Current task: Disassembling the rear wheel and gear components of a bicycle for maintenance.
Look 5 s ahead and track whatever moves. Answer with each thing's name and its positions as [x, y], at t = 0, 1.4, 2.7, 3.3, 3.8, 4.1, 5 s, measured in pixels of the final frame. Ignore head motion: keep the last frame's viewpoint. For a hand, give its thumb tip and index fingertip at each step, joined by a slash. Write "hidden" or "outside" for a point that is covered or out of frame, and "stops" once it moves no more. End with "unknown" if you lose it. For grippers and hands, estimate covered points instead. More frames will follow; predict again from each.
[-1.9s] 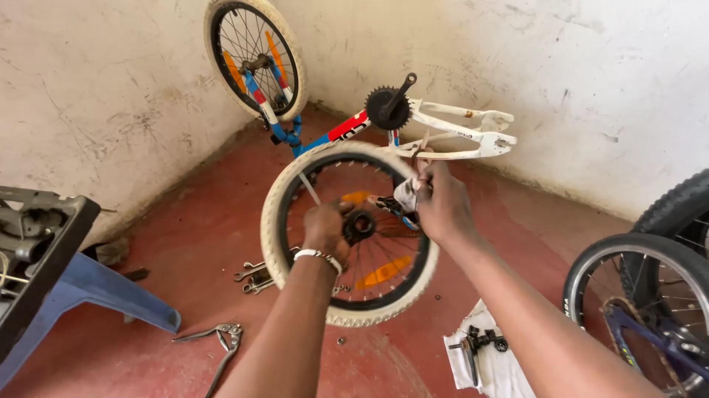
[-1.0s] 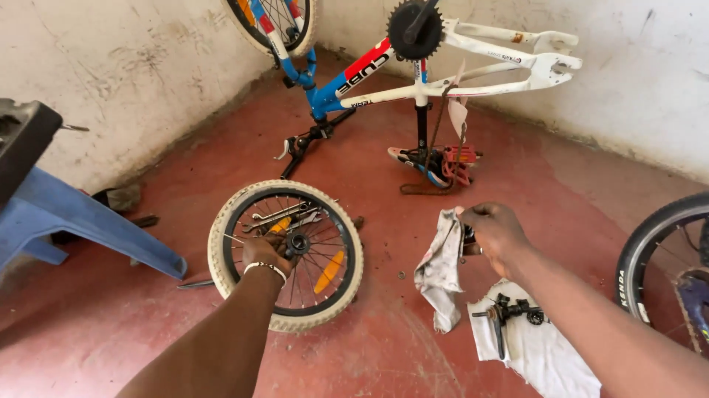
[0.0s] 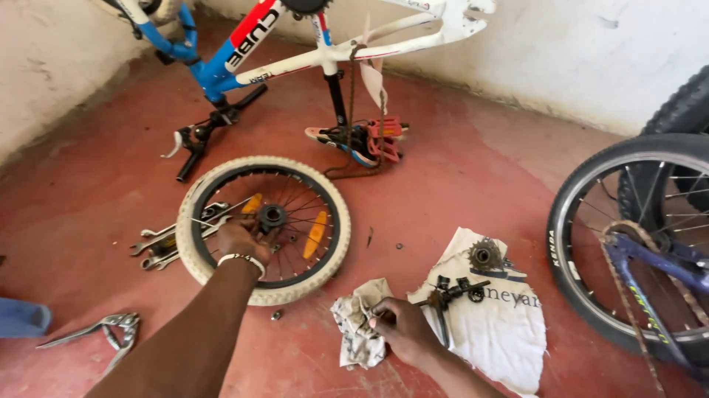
small bicycle wheel with white tire: [266, 228] [284, 248] stops
dirty white rag: [359, 323] [350, 356] stops
hub axle with brake arm: [445, 298] [445, 298] [458, 310] [416, 283] [419, 283] [427, 291] [415, 307]
black cylindrical hub clutch: hidden hidden hidden [424, 277] [434, 280] [445, 289] [482, 287]
left hand: [247, 225]/[248, 215] [432, 337]/[430, 335] [387, 319]/[377, 323] [394, 305]/[403, 299] [397, 301]/[401, 295] [402, 309]/[407, 305] [387, 318]/[390, 311]
right hand: [373, 325]/[374, 324] [493, 328]/[492, 327] [472, 340]/[473, 348] [432, 319]/[427, 309] [430, 294]/[435, 280] [432, 292]/[437, 288] [473, 281]/[474, 288]

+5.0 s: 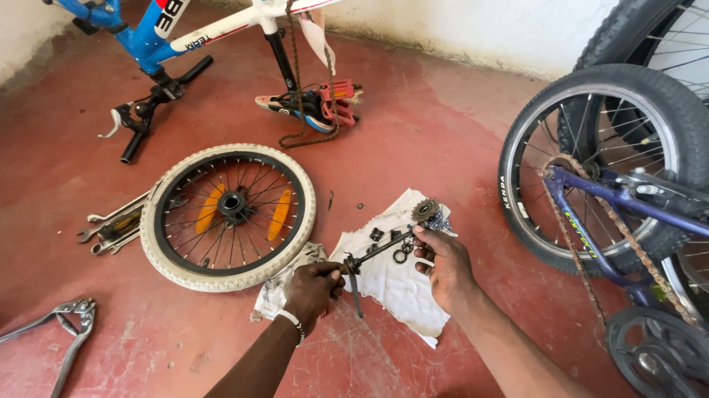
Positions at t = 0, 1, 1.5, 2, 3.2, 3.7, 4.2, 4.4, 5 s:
hub axle with brake arm: [366, 258] [365, 239] [367, 236] [373, 240] [382, 222] [363, 209] [358, 211] stops
black cylindrical hub clutch: [422, 229] [419, 282] stops
bent black metal ring: hidden hidden hidden hidden [389, 213] [375, 210] [364, 219] [363, 217] [376, 212]
left hand: [341, 272]/[344, 266] [341, 256]/[350, 254] [345, 248]/[347, 244] [358, 247]/[365, 241] [356, 220]/[365, 211] [341, 223]/[346, 217] [338, 226]/[345, 223] [337, 225]/[341, 221] [336, 224]/[341, 219]
right hand: [416, 226]/[419, 233] [407, 292]/[434, 295] [370, 240]/[376, 237] [377, 233]/[376, 228] [402, 207]/[402, 209] [390, 203]/[383, 207] [369, 223]/[367, 225] [368, 216]/[367, 221] [395, 208]/[395, 218]

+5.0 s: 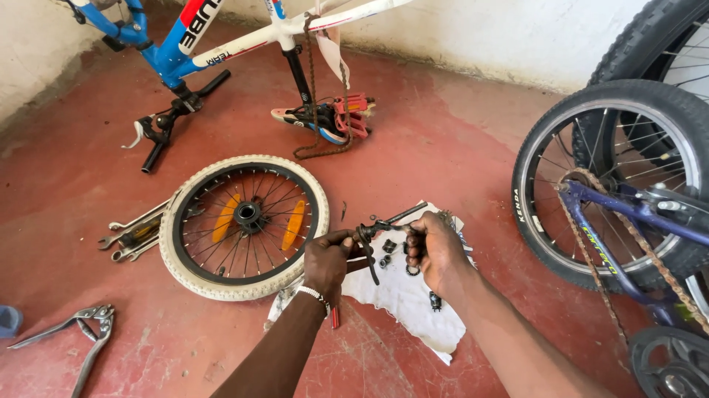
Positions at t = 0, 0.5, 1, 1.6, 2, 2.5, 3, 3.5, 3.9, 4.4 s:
hub axle with brake arm: [374, 229] [365, 227] [350, 226] [338, 222] [336, 224] [338, 227] [353, 225] [367, 243] [357, 246] [343, 256]
bent black metal ring: [393, 227] [399, 235] [404, 207] [400, 195] [393, 205] [381, 210] stops
ball bearing retainer ring: hidden hidden hidden hidden hidden hidden [359, 220] [375, 237] [391, 228] [399, 241]
left hand: [352, 237]/[357, 232] [343, 239]/[348, 233] [328, 242]/[331, 236] [312, 242]/[315, 235] [309, 241]/[311, 236] [310, 248]/[315, 240] [329, 238]/[332, 234] [338, 251]/[347, 250] [329, 257]/[338, 253] [314, 272]/[320, 263]
right hand: [411, 223]/[411, 232] [421, 228]/[424, 236] [419, 207]/[421, 211] [404, 190]/[410, 190] [403, 212]/[398, 199] [413, 206]/[409, 204] [362, 241]/[368, 228] [369, 245]/[372, 235] [382, 234]/[390, 227] [390, 246]/[400, 239]

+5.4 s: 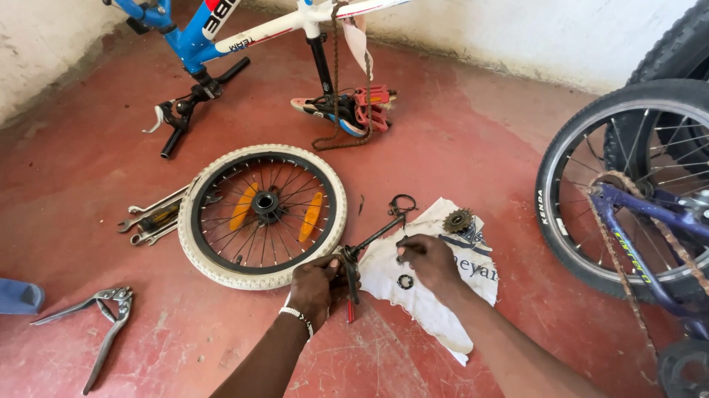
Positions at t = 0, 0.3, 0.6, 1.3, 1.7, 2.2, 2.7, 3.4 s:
dirty white rag: [335, 296] [335, 296] [335, 296] [335, 296] [325, 308] [359, 259] [384, 234] [367, 229]
hub axle with brake arm: [360, 247] [357, 249] [353, 251] [344, 245] [344, 238] [348, 219] [362, 218] [317, 249]
left hand: [336, 259]/[343, 255] [339, 261]/[339, 256] [330, 265]/[334, 261] [329, 258]/[330, 254] [329, 251]/[330, 245] [320, 229]/[328, 224] [342, 210]/[354, 213] [294, 248]/[304, 252]
right hand: [398, 251]/[398, 248] [397, 257]/[396, 253] [404, 289]/[404, 278] [402, 272]/[399, 267] [343, 284]/[339, 279] [411, 231]/[409, 227] [376, 211]/[378, 204] [339, 251]/[349, 252]

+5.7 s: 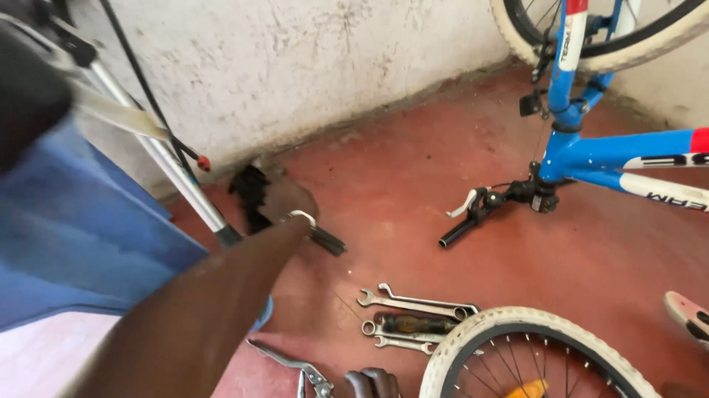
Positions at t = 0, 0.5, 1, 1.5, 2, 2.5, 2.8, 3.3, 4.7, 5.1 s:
black cloth: [250, 195] [570, 394] hidden hidden hidden hidden hidden hidden hidden hidden
left hand: [290, 184]/[284, 187] [424, 172]/[422, 175] [538, 367]/[548, 389] outside outside/[453, 393] outside outside outside outside outside
right hand: [318, 381]/[344, 375] [495, 288]/[463, 280] outside outside outside outside outside outside outside outside

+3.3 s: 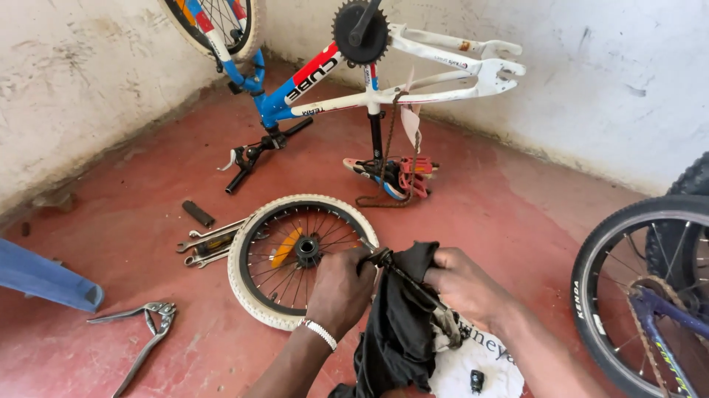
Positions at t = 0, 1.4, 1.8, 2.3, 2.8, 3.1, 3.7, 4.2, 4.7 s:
hub axle with brake arm: [394, 269] [401, 250] [400, 259] [365, 239] [381, 246] [393, 250] [397, 247] [392, 223] [381, 221]
black cloth: [397, 326] [393, 319] [385, 312] [377, 313] [378, 313] [379, 315] [378, 306] stops
left hand: [366, 265]/[372, 268] [377, 253]/[386, 240] [377, 242]/[387, 245] [355, 242]/[360, 265] [374, 235]/[375, 253] [372, 231]/[380, 245] [396, 221]/[403, 227] [400, 221]/[393, 222] [399, 216]/[398, 219]
right hand: [420, 279]/[400, 279] [412, 253]/[406, 257] [398, 250]/[404, 238] [380, 255]/[380, 256] [383, 252]/[401, 273] [393, 247]/[388, 256] [404, 255]/[397, 250] [394, 247]/[395, 262] [394, 248]/[388, 269]

